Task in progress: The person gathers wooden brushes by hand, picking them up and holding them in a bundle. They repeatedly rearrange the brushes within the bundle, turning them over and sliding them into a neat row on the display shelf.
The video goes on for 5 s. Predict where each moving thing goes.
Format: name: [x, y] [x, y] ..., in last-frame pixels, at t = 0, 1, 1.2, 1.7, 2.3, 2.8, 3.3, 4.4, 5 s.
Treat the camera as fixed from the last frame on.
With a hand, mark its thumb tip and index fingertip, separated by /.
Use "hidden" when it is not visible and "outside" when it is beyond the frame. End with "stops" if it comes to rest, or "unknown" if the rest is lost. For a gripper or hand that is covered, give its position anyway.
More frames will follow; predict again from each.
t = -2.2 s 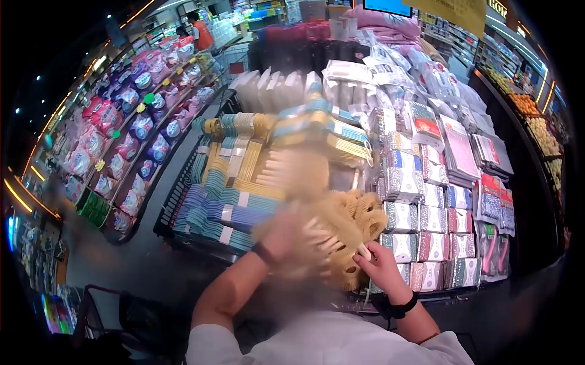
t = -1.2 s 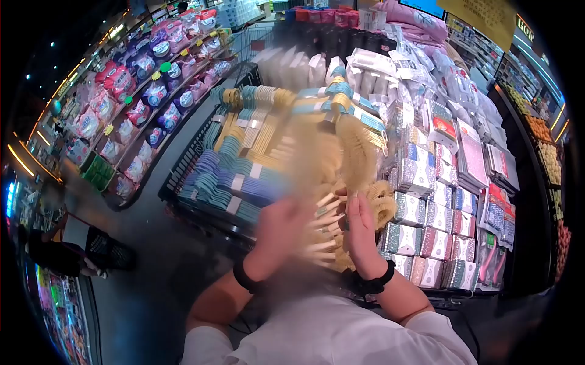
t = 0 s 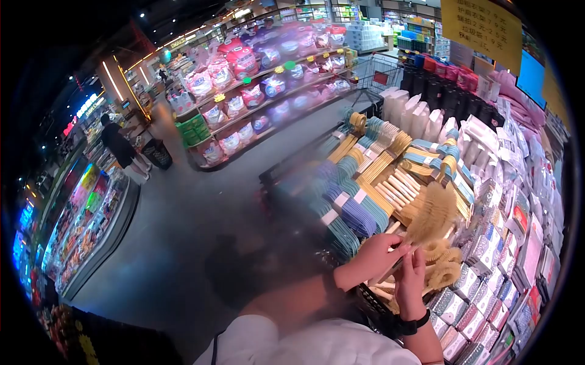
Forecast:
bundle of wooden brushes: [422, 233] [451, 275] [453, 280] [451, 281] [435, 286] [458, 313] [453, 313] [447, 316] [460, 301]
wooden brush with looped bristles: hidden [399, 243] [393, 242] [391, 235] [428, 269] [457, 278] hidden hidden hidden
left hand: [406, 250]/[402, 248] [403, 255]/[400, 257] [394, 249]/[391, 248] [389, 240]/[391, 235] [412, 302]/[426, 292] [437, 297]/[439, 290] [425, 308]/[422, 305] [414, 322]/[422, 312] [411, 277]/[415, 266]
right hand: [410, 252]/[406, 241] [425, 290]/[425, 284] [431, 291]/[429, 284] [431, 295]/[430, 288] [423, 307]/[426, 297] [435, 318]/[439, 309] [439, 314]/[437, 310] [432, 313]/[427, 302] [441, 301]/[441, 292]

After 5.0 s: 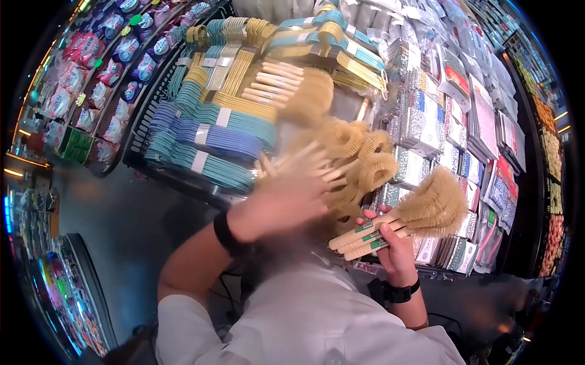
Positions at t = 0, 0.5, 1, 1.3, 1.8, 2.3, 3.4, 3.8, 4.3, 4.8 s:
bundle of wooden brushes: [411, 217] [403, 194] [409, 210] [416, 231] [410, 242] [385, 248] [434, 239] [438, 259] [393, 248] [385, 243]
wooden brush with looped bristles: [327, 148] [322, 144] [364, 134] [387, 208] hidden hidden hidden hidden hidden hidden
wooden brush with looped bristles: hidden hidden hidden hidden hidden hidden [312, 123] [328, 133] [359, 200] [356, 202]
left hand: [321, 206]/[324, 185] [302, 176]/[298, 172] [318, 178]/[316, 190] [340, 231]/[346, 224] [352, 253]/[357, 237] [341, 274]/[349, 238] [301, 152]/[297, 149] [305, 151]/[304, 154] [326, 229]/[331, 222] [327, 233]/[333, 218]
right hand: [382, 225]/[379, 208] [377, 206]/[374, 188] [382, 223]/[376, 204] [385, 242]/[377, 229] [379, 258]/[376, 242] [353, 265]/[353, 245] [428, 247]/[422, 223] [431, 260]/[427, 236] [378, 258]/[369, 252] [368, 250]/[358, 239]

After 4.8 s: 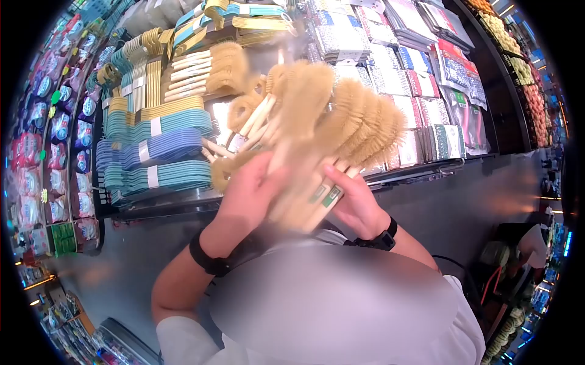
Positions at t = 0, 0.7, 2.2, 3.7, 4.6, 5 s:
bundle of wooden brushes: [343, 151] [327, 144] [269, 92] [311, 90] [255, 44] [242, 60]
left hand: [280, 171]/[281, 156] [284, 158]/[289, 157] [273, 118]/[254, 85] [304, 132]/[299, 86] [263, 64]/[236, 41] [235, 91]/[220, 54]
right hand: [328, 165]/[313, 161] [323, 165]/[313, 155] [264, 113]/[254, 108] [295, 99]/[286, 100] [250, 59]/[247, 61] [230, 78]/[225, 80]

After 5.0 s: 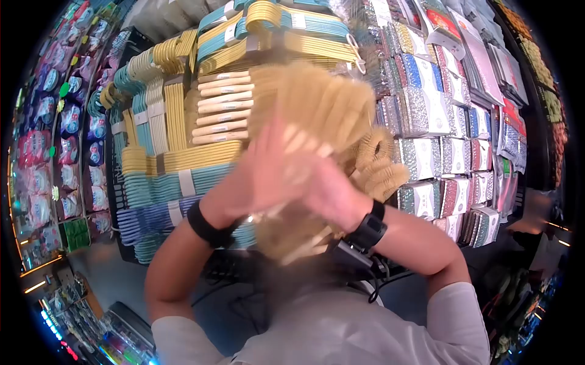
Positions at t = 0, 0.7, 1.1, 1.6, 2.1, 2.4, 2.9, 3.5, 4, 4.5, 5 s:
bundle of wooden brushes: [311, 132] [320, 97] [311, 100] [306, 101] [383, 157] [420, 166] [431, 167] [422, 102] [365, 98] [343, 89] [337, 91]
left hand: [305, 187]/[278, 116] [341, 128]/[307, 94] [324, 128]/[298, 100] [330, 151]/[295, 102] [361, 230]/[354, 161] [367, 142]/[360, 111] [344, 143]/[342, 138] [351, 162]/[352, 148] [327, 164]/[337, 151] [275, 117]/[282, 112] [308, 122]/[295, 119]
right hand: [295, 158]/[284, 152] [333, 100]/[323, 105] [322, 111]/[318, 111] [313, 118]/[307, 113] [363, 186]/[346, 162] [408, 183]/[391, 156] [426, 188]/[406, 152] [424, 121]/[402, 109] [361, 114]/[344, 112] [338, 101]/[321, 98] [333, 101]/[326, 103]

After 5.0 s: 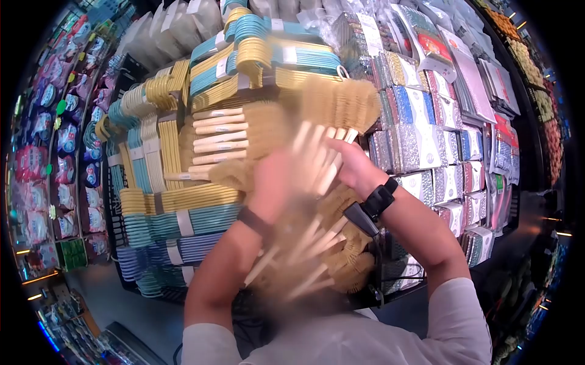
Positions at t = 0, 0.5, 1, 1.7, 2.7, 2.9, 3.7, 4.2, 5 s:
bundle of wooden brushes: [329, 128] [319, 143] stops
wooden brush with looped bristles: [215, 174] [215, 174] [215, 174] [215, 174] [294, 183] [302, 190] [255, 185] [254, 182] [252, 176]
left hand: [301, 164]/[288, 160] [309, 178]/[302, 163] [318, 168]/[311, 158] [311, 166]/[306, 157] [270, 207]/[280, 179] [283, 220]/[284, 192] [223, 185]/[225, 176] [231, 187]/[228, 165] [226, 175]/[224, 168]
right hand: [326, 140]/[318, 142] [316, 156]/[312, 159] [320, 148]/[318, 150] [327, 162]/[329, 155] [281, 201]/[283, 169] [316, 192]/[313, 169] [284, 205]/[283, 197] [284, 216]/[279, 207] [284, 191]/[283, 181]

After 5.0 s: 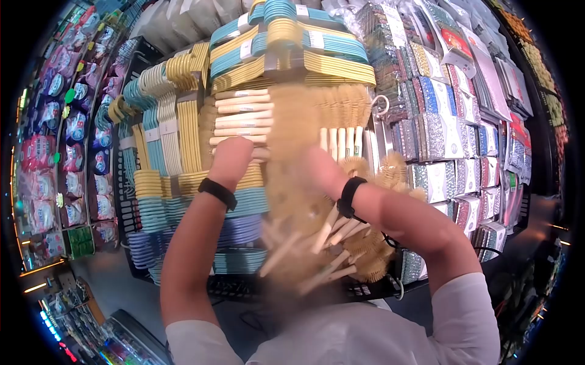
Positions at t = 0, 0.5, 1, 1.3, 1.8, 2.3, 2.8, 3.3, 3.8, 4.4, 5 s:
wooden brush with looped bristles: [336, 205] [336, 205] [336, 205] [336, 205] [336, 205] [344, 223] [331, 249] [350, 222] [351, 135] [354, 135] [361, 140]
left hand: [248, 158]/[246, 151] [249, 151]/[245, 148] [252, 158]/[247, 153] [275, 192]/[275, 175] [282, 192]/[281, 179] [255, 184]/[264, 162] [285, 301]/[259, 250] [329, 277]/[329, 256] [336, 178]/[326, 174] [346, 170]/[340, 175] [358, 181]/[355, 182]
right hand: [307, 177]/[306, 166] [295, 177]/[291, 167] [362, 130]/[363, 133] [373, 127]/[374, 118] [336, 207]/[330, 192] [326, 248]/[323, 217] [307, 296]/[305, 287] [321, 251]/[320, 238] [345, 172]/[346, 159] [353, 201]/[346, 194] [395, 119]/[385, 114]

